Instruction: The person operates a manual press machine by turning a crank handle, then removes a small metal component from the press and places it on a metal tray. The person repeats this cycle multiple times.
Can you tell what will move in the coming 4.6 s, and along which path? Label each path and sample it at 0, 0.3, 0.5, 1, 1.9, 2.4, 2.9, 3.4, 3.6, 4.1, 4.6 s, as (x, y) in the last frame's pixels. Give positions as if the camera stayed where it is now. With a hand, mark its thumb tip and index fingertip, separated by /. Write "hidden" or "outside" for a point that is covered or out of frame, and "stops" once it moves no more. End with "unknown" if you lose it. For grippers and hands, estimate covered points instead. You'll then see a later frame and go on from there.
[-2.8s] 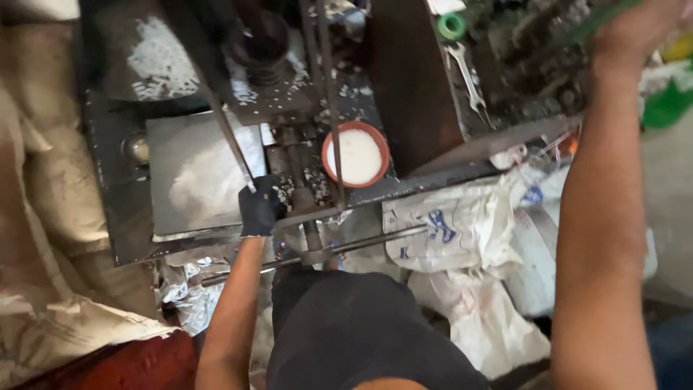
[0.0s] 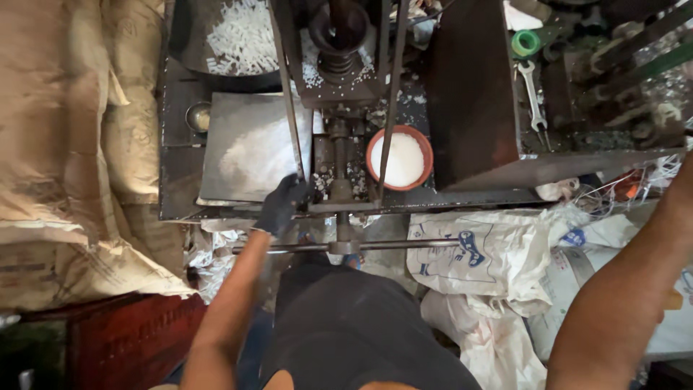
steel T-bar crank handle: (343, 247) (347, 242) (354, 246) (358, 246) (366, 246) (371, 241) stops
steel mold half with guide pins: (318, 124) (318, 124) (318, 124) (318, 124) (318, 124) (304, 121) (287, 119) (267, 116) (242, 128) stops
flat steel mold half: hidden hidden hidden hidden hidden hidden hidden (270, 125) (247, 137) (249, 131) (272, 146)
left hand: (304, 187)/(302, 183) (278, 254)/(267, 248) (277, 250)/(270, 247) (276, 240)/(269, 237) (252, 162)/(260, 163) (313, 141)/(312, 129) (328, 125)/(326, 111) (265, 130)/(253, 106) (238, 145)/(226, 128) (216, 164)/(219, 158) (273, 157)/(269, 145)

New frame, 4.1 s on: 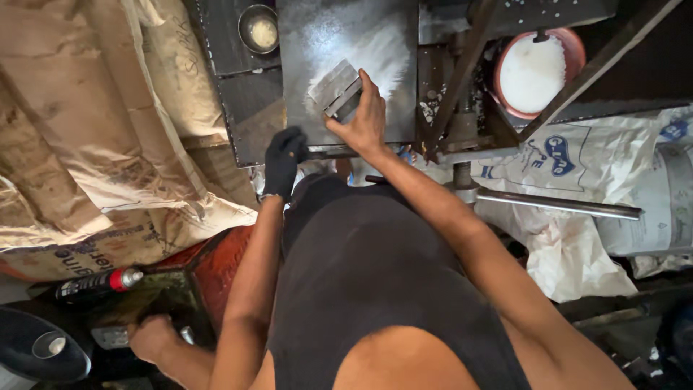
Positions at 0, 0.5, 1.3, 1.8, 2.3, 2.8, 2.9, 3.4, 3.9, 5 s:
steel mold half with guide pins: (332, 85) (332, 85) (332, 85) (344, 109) (381, 108) (397, 113) (396, 112) (395, 111) (386, 115) (345, 99)
flat steel mold half: (344, 99) (371, 112) hidden hidden hidden hidden hidden hidden hidden hidden
left hand: (301, 141)/(300, 131) (377, 128)/(363, 109) (423, 56)/(419, 47) (362, 133)/(342, 82) (384, 87)/(390, 77) (405, 141)/(409, 83) (404, 140)/(408, 87) (400, 134)/(404, 86) (381, 135)/(398, 88) (344, 64)/(335, 56)
right hand: (327, 118)/(366, 72) (391, 150)/(400, 126) (487, 125)/(490, 125) (481, 123)/(483, 125) (488, 126)/(489, 127) (490, 128)/(491, 131) (487, 126)/(488, 130) (483, 123)/(483, 124) (483, 123)/(484, 124) (362, 113)/(359, 116)

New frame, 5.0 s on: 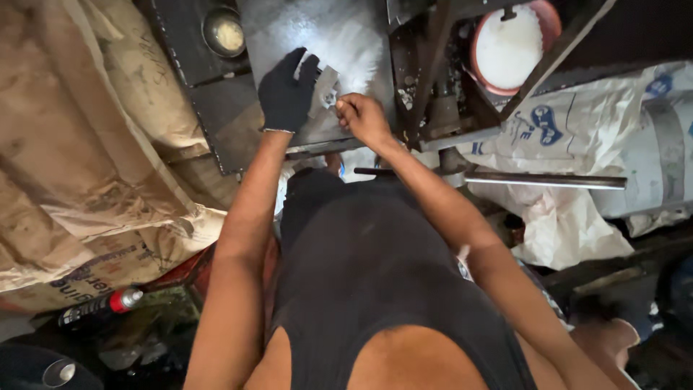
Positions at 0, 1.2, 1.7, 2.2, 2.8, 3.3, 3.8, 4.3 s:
steel mold half with guide pins: (322, 91) (311, 97) (306, 83) (306, 83) (306, 83) (318, 76) (364, 28) outside
flat steel mold half: hidden (312, 86) hidden hidden (336, 105) (327, 88) (371, 42) (397, 6)
left hand: (313, 57)/(303, 48) (314, 110)/(290, 92) (358, 126)/(355, 117) (401, 34)/(397, 22) (321, 132)/(306, 115) (327, 106)/(296, 74) (366, 67)/(347, 25) (390, 21)/outside
right hand: (341, 104)/(338, 107) (318, 78)/(307, 72) (410, 112)/(412, 111) (463, 99)/(467, 99) (339, 118)/(358, 79) (337, 98)/(340, 81) (462, 94)/(464, 88) (461, 93)/(462, 90)

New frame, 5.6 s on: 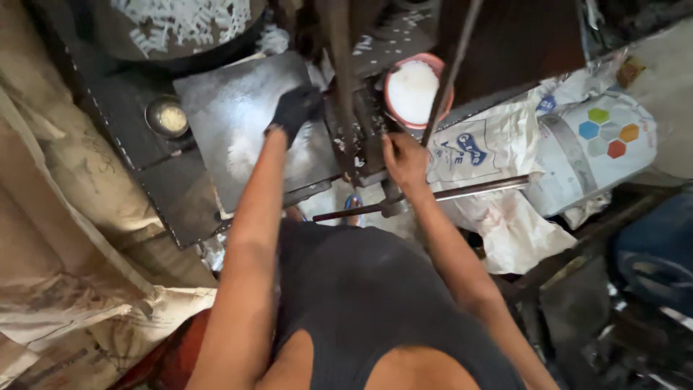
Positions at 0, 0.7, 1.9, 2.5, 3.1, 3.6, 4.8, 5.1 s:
steel T-bar crank handle: (396, 204) (379, 214) (407, 205) (416, 210) stops
steel mold half with guide pins: (318, 78) (329, 91) stops
left hand: (318, 93)/(320, 95) (311, 192)/(316, 184) (352, 180)/(346, 161) (371, 150)/(372, 143) (371, 157)/(376, 157) (380, 155)/(384, 154) (374, 146)/(375, 147) (373, 150)/(375, 154)
right hand: (387, 140)/(389, 139) (384, 196)/(387, 192) (513, 130)/(490, 145) outside outside outside outside outside

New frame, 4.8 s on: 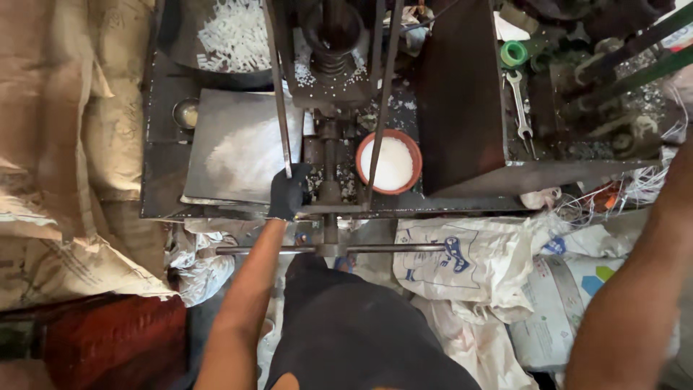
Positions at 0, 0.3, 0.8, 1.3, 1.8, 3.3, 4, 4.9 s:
long green press lever: (644, 74) (639, 74) (633, 87) hidden hidden (666, 59) (666, 59) hidden
handful of white plastic pellets: hidden hidden hidden hidden (402, 147) (372, 7) outside hidden
right hand: (648, 132)/(660, 130) (640, 145)/(649, 143) (632, 174)/(638, 174) (583, 160)/(591, 157) (390, 145)/(395, 140) outside outside (399, 173)/(392, 162)

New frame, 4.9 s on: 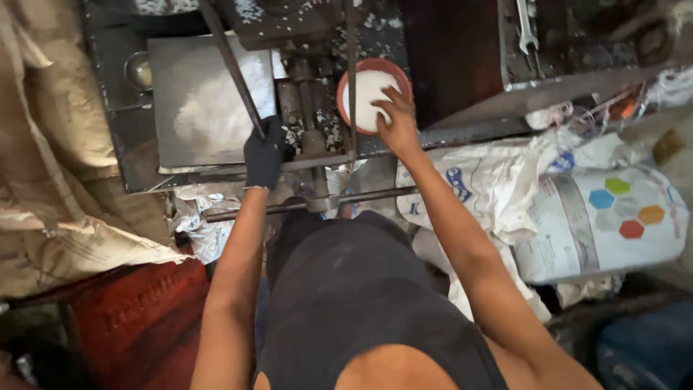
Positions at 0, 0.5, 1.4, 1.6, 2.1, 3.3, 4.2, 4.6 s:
steel T-bar crank handle: (324, 203) (324, 202) (308, 194) (293, 186) (284, 184) stops
steel mold half with guide pins: (278, 64) (278, 64) (278, 64) (278, 64) (278, 64) (196, 76) (190, 95) (190, 95)
flat steel mold half: hidden hidden hidden hidden hidden (188, 80) (195, 117) (218, 99)
left hand: (278, 126)/(278, 121) (257, 220)/(248, 221) (272, 199)/(273, 195) (247, 172)/(258, 164) (198, 124)/(207, 128) (185, 90)/(160, 62) (178, 152)/(173, 128) (225, 124)/(219, 107)
right hand: (385, 115)/(376, 103) (451, 155)/(445, 165) (253, 218)/(264, 223) (186, 207)/(196, 207) (223, 139)/(226, 150) (275, 85)/(277, 82) (186, 130)/(212, 90) (176, 142)/(159, 128)

